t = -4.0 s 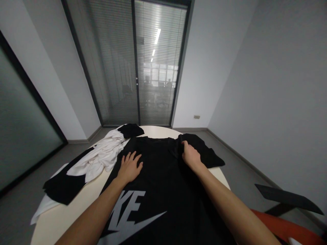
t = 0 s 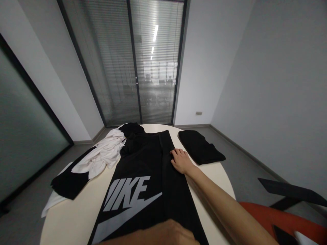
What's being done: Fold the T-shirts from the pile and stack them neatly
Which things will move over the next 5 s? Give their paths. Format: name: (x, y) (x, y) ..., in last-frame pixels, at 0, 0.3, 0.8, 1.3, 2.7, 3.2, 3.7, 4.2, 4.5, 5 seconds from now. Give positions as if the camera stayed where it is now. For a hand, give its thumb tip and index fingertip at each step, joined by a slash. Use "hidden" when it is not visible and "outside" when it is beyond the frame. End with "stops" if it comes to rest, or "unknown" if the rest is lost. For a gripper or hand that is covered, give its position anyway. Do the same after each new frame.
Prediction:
black Nike T-shirt: (149, 182) (150, 181) (163, 180) (157, 176) (157, 176) (161, 177) (163, 177) (168, 177) stops
left hand: outside (173, 214)/(177, 187) (176, 189)/(178, 185) (135, 155)/(135, 148) (135, 159)/(132, 160) (147, 158)/(144, 155) (143, 170)/(144, 160) (155, 188)/(157, 176) (161, 177)/(165, 179) (157, 211)/(162, 210)
right hand: (171, 158)/(171, 153) (163, 158)/(165, 150) (177, 154)/(180, 154) (150, 143)/(152, 145) (139, 152)/(141, 146) (140, 152)/(146, 151) (145, 141)/(145, 143) (158, 144)/(160, 136) (156, 145)/(151, 142) (158, 146)/(156, 142)

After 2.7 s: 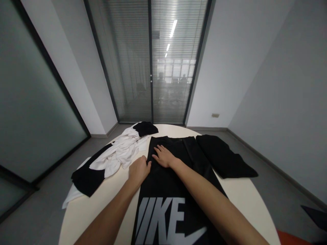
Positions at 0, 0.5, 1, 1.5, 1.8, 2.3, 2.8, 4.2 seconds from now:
black Nike T-shirt: (171, 184) (177, 187) (178, 187) (184, 188) (186, 189) (186, 190) (189, 189) (185, 185)
left hand: (149, 162)/(146, 163) (163, 163)/(160, 159) (157, 176)/(158, 165) (172, 199)/(173, 185) (180, 190)/(185, 193) (176, 230)/(182, 231) outside/(205, 212) outside/(198, 216)
right hand: (153, 155)/(155, 148) (155, 155)/(160, 154) (160, 143)/(160, 145) (174, 147)/(175, 138) (171, 148)/(165, 144) (174, 150)/(170, 146) (179, 151)/(175, 146) (183, 178)/(180, 163)

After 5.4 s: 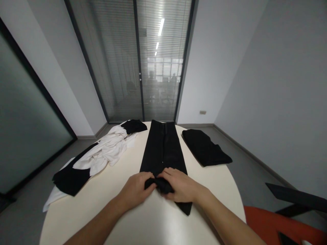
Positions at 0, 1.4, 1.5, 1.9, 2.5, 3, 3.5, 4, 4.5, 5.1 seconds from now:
black Nike T-shirt: (163, 160) (163, 184) (162, 188) (165, 179) (166, 191) (166, 187) (167, 183) (166, 183) (164, 178) (164, 168)
left hand: (153, 185)/(154, 182) (143, 216)/(147, 217) (137, 224)/(145, 222) (150, 168)/(149, 167) (148, 182)/(141, 183) (145, 172)/(146, 164) (147, 168)/(149, 157) (149, 159)/(147, 160) (147, 157)/(145, 154) (144, 168)/(146, 159)
right hand: (164, 198)/(157, 180) (173, 195)/(167, 195) (176, 203)/(168, 203) (170, 152)/(165, 151) (170, 164)/(166, 168) (176, 147)/(176, 147) (184, 150)/(183, 147) (182, 152)/(183, 147) (178, 151)/(181, 153) (184, 167)/(180, 159)

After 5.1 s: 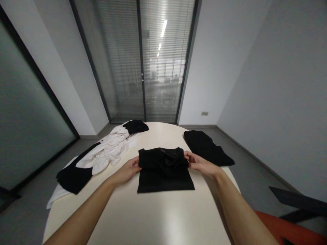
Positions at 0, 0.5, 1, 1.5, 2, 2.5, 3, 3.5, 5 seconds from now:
black Nike T-shirt: (165, 169) (165, 173) (165, 173) (165, 173) (166, 175) (164, 164) (167, 172) (173, 175) (201, 147)
left hand: (145, 168)/(148, 159) (142, 175)/(144, 181) (147, 184)/(147, 184) (148, 191)/(150, 184) (145, 192)/(144, 188) (155, 189)/(159, 182) (159, 188)/(169, 181) (164, 200)/(170, 197) (148, 173)/(152, 167)
right hand: (185, 168)/(181, 160) (187, 169)/(189, 172) (185, 174)/(180, 166) (182, 167)/(185, 165) (182, 163)/(185, 163) (177, 174)/(165, 162) (173, 170)/(171, 163) (178, 161)/(187, 168) (198, 137)/(200, 134)

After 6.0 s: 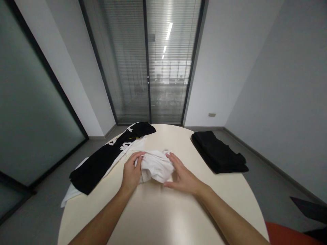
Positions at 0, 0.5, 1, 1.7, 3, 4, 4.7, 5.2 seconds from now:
plain white T-shirt: (156, 167) (165, 167) (176, 168) (171, 176) (153, 179) (158, 179) (161, 206) (165, 179)
left hand: (141, 156)/(145, 154) (150, 166)/(147, 155) (154, 178)/(151, 184) (152, 163)/(150, 158) (142, 156)/(142, 161) (149, 171)/(148, 172) (151, 188)/(155, 182) (138, 151)/(137, 148)
right hand: (166, 181)/(166, 157) (180, 155)/(175, 159) unknown

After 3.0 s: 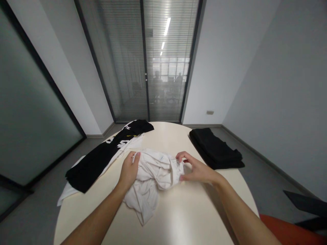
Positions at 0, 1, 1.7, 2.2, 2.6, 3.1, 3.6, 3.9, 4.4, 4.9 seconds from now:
plain white T-shirt: (151, 176) (156, 176) (158, 202) (162, 176) (159, 169) (155, 176) (158, 164) (158, 162) (160, 152) (162, 149)
left hand: (139, 153)/(140, 158) (147, 168)/(145, 169) (148, 184)/(152, 179) (135, 148)/(134, 145) (136, 129)/(129, 122) (138, 160)/(139, 154) (138, 163)/(135, 160) (133, 156)/(135, 155) (146, 167)/(148, 158) (136, 159)/(139, 149)
right hand: (181, 180)/(178, 164) (195, 145)/(196, 155) (188, 175)/(186, 175) (193, 147)/(195, 148) (194, 125)/(198, 120) (182, 165)/(182, 164) (178, 170)/(176, 167) (179, 160)/(179, 162) (176, 177)/(173, 165) (195, 144)/(197, 143)

